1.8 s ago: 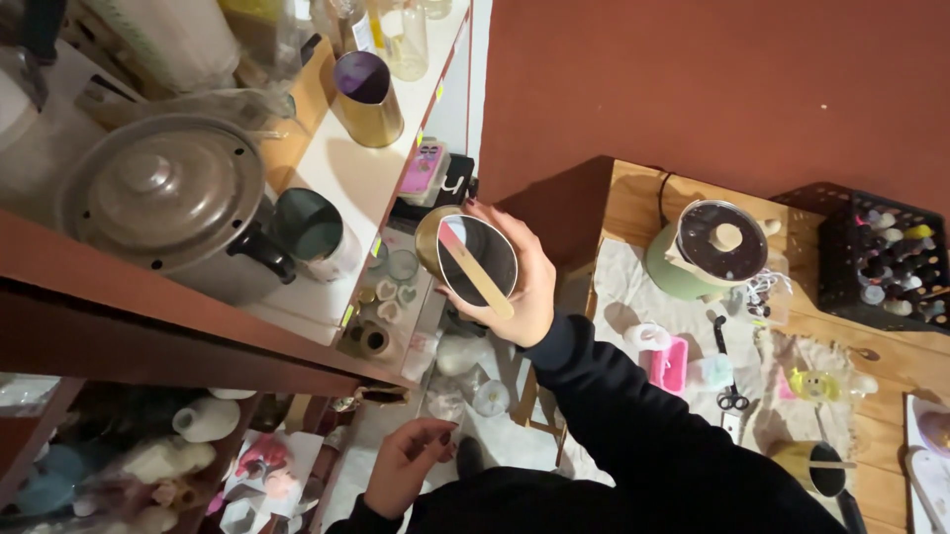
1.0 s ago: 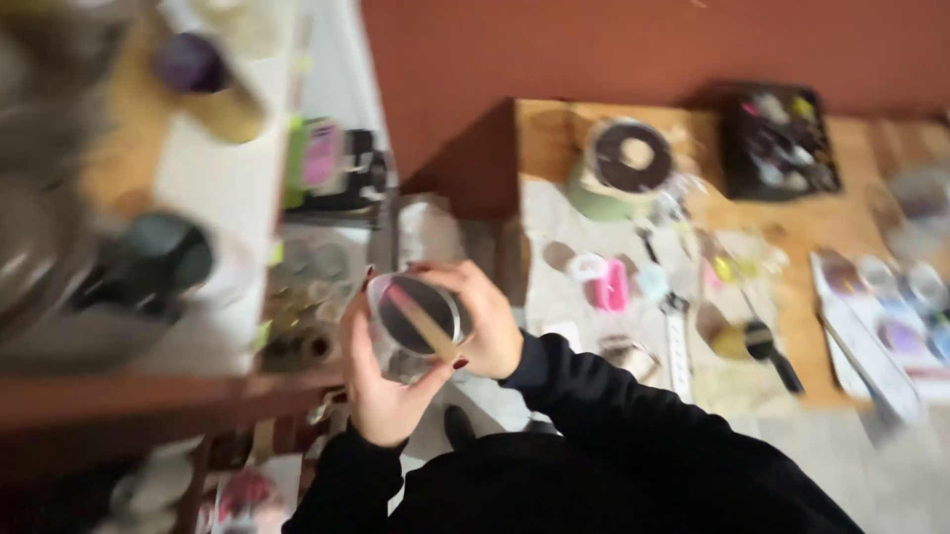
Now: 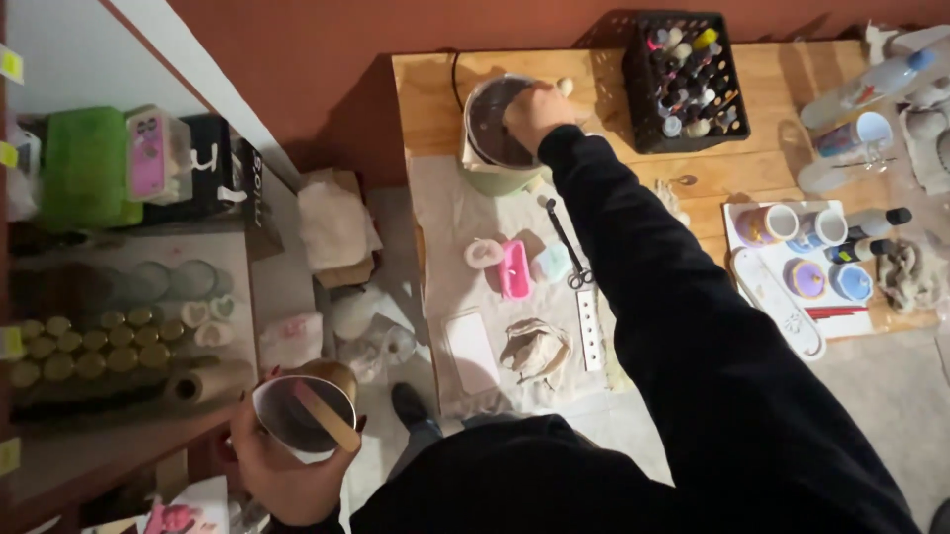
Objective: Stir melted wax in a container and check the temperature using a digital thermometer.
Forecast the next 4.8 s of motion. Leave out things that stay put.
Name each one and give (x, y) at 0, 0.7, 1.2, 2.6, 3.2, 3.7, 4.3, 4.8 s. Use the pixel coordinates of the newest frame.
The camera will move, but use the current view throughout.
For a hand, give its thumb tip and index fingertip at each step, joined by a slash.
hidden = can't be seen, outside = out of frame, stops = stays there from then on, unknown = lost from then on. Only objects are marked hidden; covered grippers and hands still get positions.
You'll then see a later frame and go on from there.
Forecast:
gold metal pouring cup: (309, 408) (343, 358) (376, 366) (427, 223) (470, 190) (471, 182) stops
pink-tipped wooden stir stick: (327, 417) (360, 368) (392, 380) (442, 221) (477, 193) (478, 200) (483, 184) (477, 187)
glass lid with cream knob: (509, 119) (573, 337) (543, 354) (559, 341) stops
green electric melting pot: (502, 144) (502, 144) (502, 144) (522, 125) (537, 103) (531, 102) (522, 114) (519, 115)
left hand: (351, 418)/(261, 387) (389, 393)/(316, 323) (415, 407)/(353, 332) (453, 231)/(409, 188) (484, 204)/(454, 158) (485, 203)/(480, 190) (477, 200)/(475, 194) (472, 204)/(471, 199)
right hand: (511, 108)/(519, 109) (569, 348)/(578, 324) (545, 367)/(548, 345) (568, 60)/(565, 63) (590, 24)/(586, 31) (582, 24)/(587, 37) (559, 35)/(564, 49) (550, 38)/(564, 54)

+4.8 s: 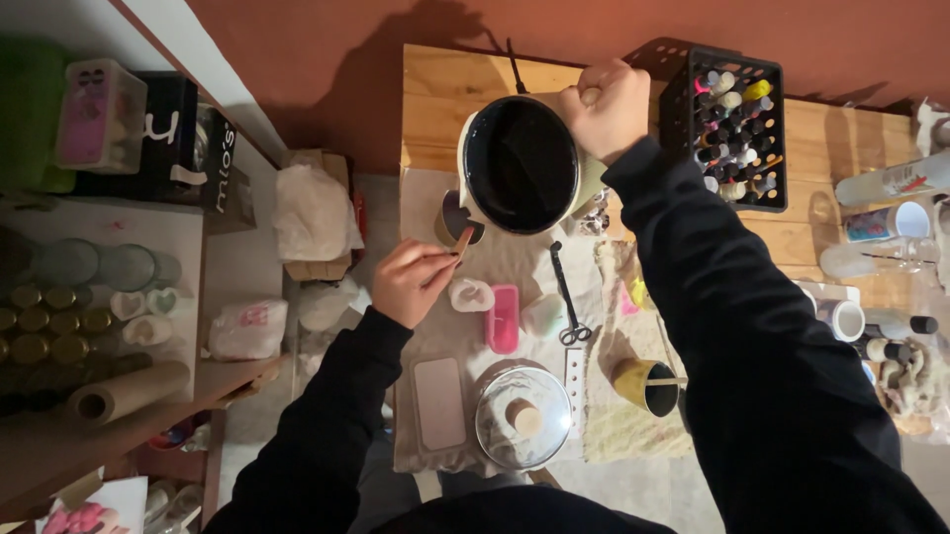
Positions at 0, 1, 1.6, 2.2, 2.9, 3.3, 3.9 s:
pink-tipped wooden stir stick: (462, 243) (453, 246) (450, 243) (449, 243) (441, 241) stops
green electric melting pot: (527, 165) (509, 173) (490, 179) (473, 189) (442, 189) (422, 191) (428, 192)
left hand: (453, 261)/(452, 257) (447, 264)/(443, 258) (443, 261)/(440, 257) (442, 261)/(439, 257) stops
right hand: (580, 88)/(593, 111) (551, 106)/(559, 116) (534, 113)/(542, 122) (518, 119)/(529, 129) (477, 125)/(489, 134) (433, 137)/(462, 137) (422, 146)/(444, 140)

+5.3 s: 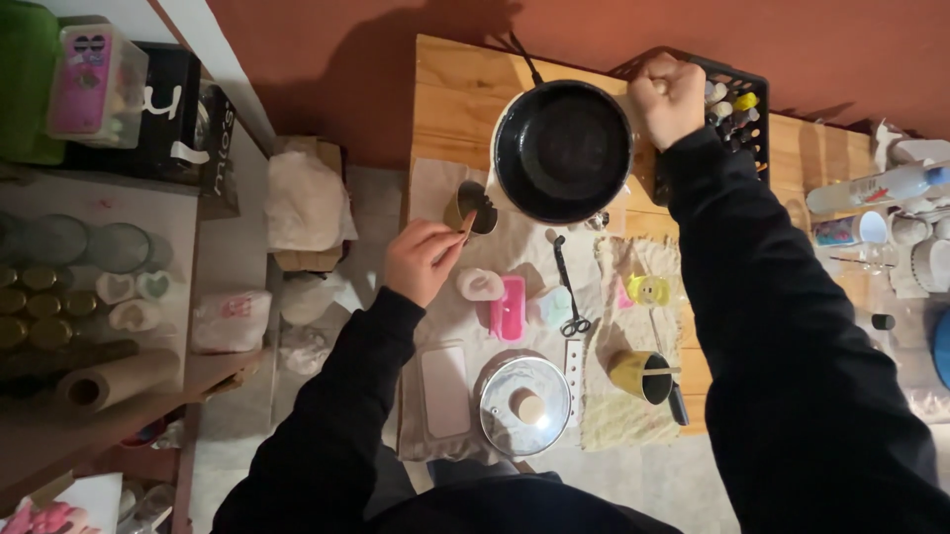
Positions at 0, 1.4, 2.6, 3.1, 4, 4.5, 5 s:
pink-tipped wooden stir stick: (468, 225) (476, 224) (480, 227) (476, 229) (464, 239) (488, 222) (488, 222)
glass lid with cream knob: (525, 405) (525, 405) (525, 405) (525, 405) (527, 435) (653, 179) (576, 121)
green electric melting pot: (563, 153) (548, 149) (548, 155) (543, 146) stops
left hand: (460, 239)/(458, 237) (472, 238)/(473, 229) (477, 238)/(477, 230) (475, 240)/(475, 236) (475, 248)/(473, 245) (461, 256)/(458, 228) (429, 249)/(414, 210)
right hand: (648, 83)/(654, 104) (605, 83)/(587, 88) (615, 81)/(602, 91) (751, 260)/(751, 255) (519, 447)/(538, 425) (646, 196)/(680, 173) (581, 123)/(597, 106)

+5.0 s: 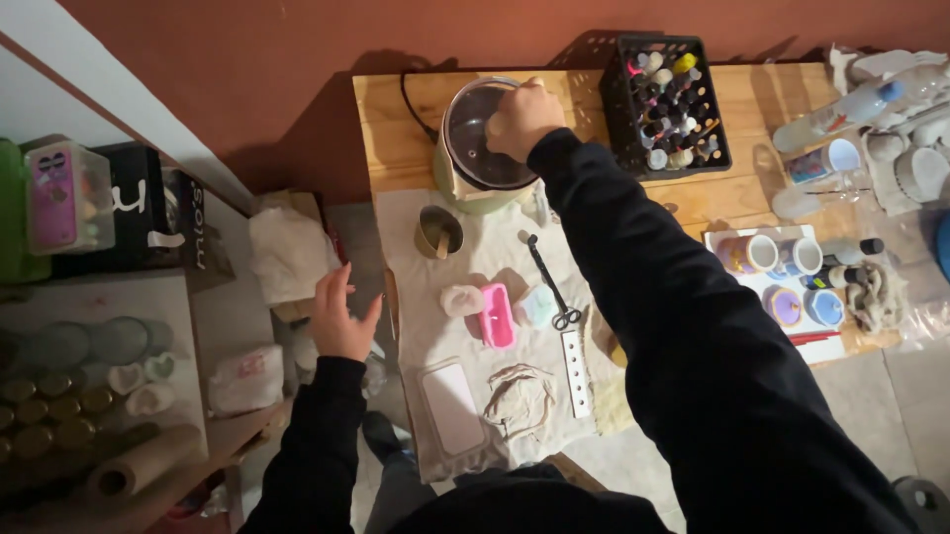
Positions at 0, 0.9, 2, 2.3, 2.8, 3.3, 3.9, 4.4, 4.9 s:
gold metal pouring cup: (438, 233) (422, 236) (411, 339) (412, 447) outside outside outside outside outside
pink-tipped wooden stir stick: (442, 245) (426, 248) (425, 325) (412, 489) outside outside outside outside outside
left hand: (378, 297)/(349, 265) (444, 254)/(403, 205) (427, 373)/(400, 288) (427, 482)/(404, 395) outside/(438, 524) outside outside outside outside
right hand: (494, 137)/(507, 116) (481, 310)/(482, 293) (442, 335)/(428, 327) (433, 506)/(420, 502) outside outside outside outside outside

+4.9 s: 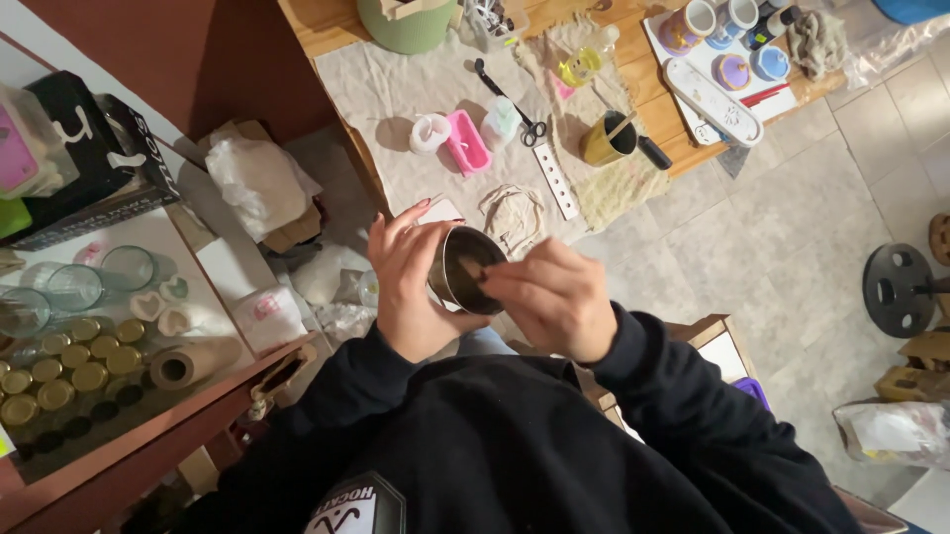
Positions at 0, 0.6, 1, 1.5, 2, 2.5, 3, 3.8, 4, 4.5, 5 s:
gold metal pouring cup: (471, 270) (474, 269) (479, 274) (474, 265) (556, 276) (643, 267) (626, 260) (568, 287) (548, 289) (563, 280) (562, 276)
pink-tipped wooden stir stick: (477, 271) (490, 259) (491, 250) (496, 260) (557, 289) (647, 280) (632, 268) (579, 293) (575, 288) (603, 275) (592, 298)
crumpled cream rag: (514, 217) (514, 217) (514, 217) (514, 217) (514, 217) (524, 226) (550, 253) (556, 249) (525, 254) stops
left hand: (490, 307)/(453, 227) (499, 311)/(458, 231) (503, 316)/(473, 234) (495, 303)/(464, 215) (555, 286)/(541, 232) (557, 253)/(539, 236) (540, 233)/(547, 236) (582, 327)/(579, 244) (555, 299)/(544, 237) (569, 294)/(561, 223) (576, 296)/(542, 228)
right hand: (501, 289)/(489, 279) (516, 264)/(509, 257) (521, 249)/(512, 242) (547, 265)/(554, 202) (535, 299)/(574, 261) (628, 281)/(665, 259) (612, 281)/(644, 243) (590, 329)/(628, 239) (622, 317)/(622, 290) (621, 296)/(631, 291) (608, 305)/(615, 300)

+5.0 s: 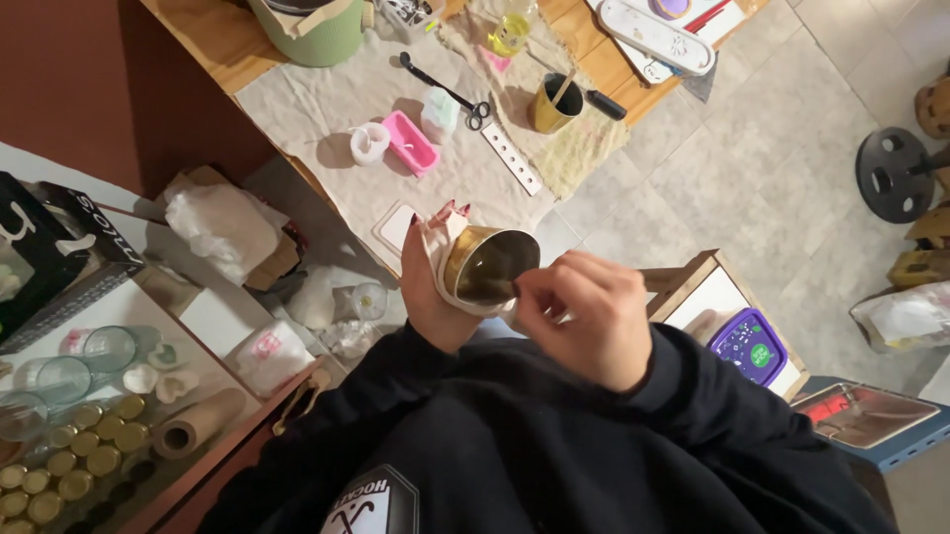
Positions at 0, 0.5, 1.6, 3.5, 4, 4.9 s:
gold metal pouring cup: (491, 266) (481, 266) (488, 302) (476, 242) (502, 228) (506, 218)
pink-tipped wooden stir stick: (506, 288) (492, 299) (503, 309) (506, 228) (514, 233) (516, 224)
crumpled cream rag: (444, 249) (453, 245) (467, 257) (451, 221) (452, 243) (461, 256)
left hand: (512, 280)/(456, 223) (515, 303)/(475, 231) (494, 277)/(505, 243) (418, 190)/(445, 156) (502, 259)/(463, 192) (435, 242)/(456, 196)
right hand: (525, 290)/(527, 286) (510, 300)/(502, 290) (557, 334)/(558, 328) (521, 239)/(534, 201) (502, 264)/(518, 197) (497, 254)/(526, 186)

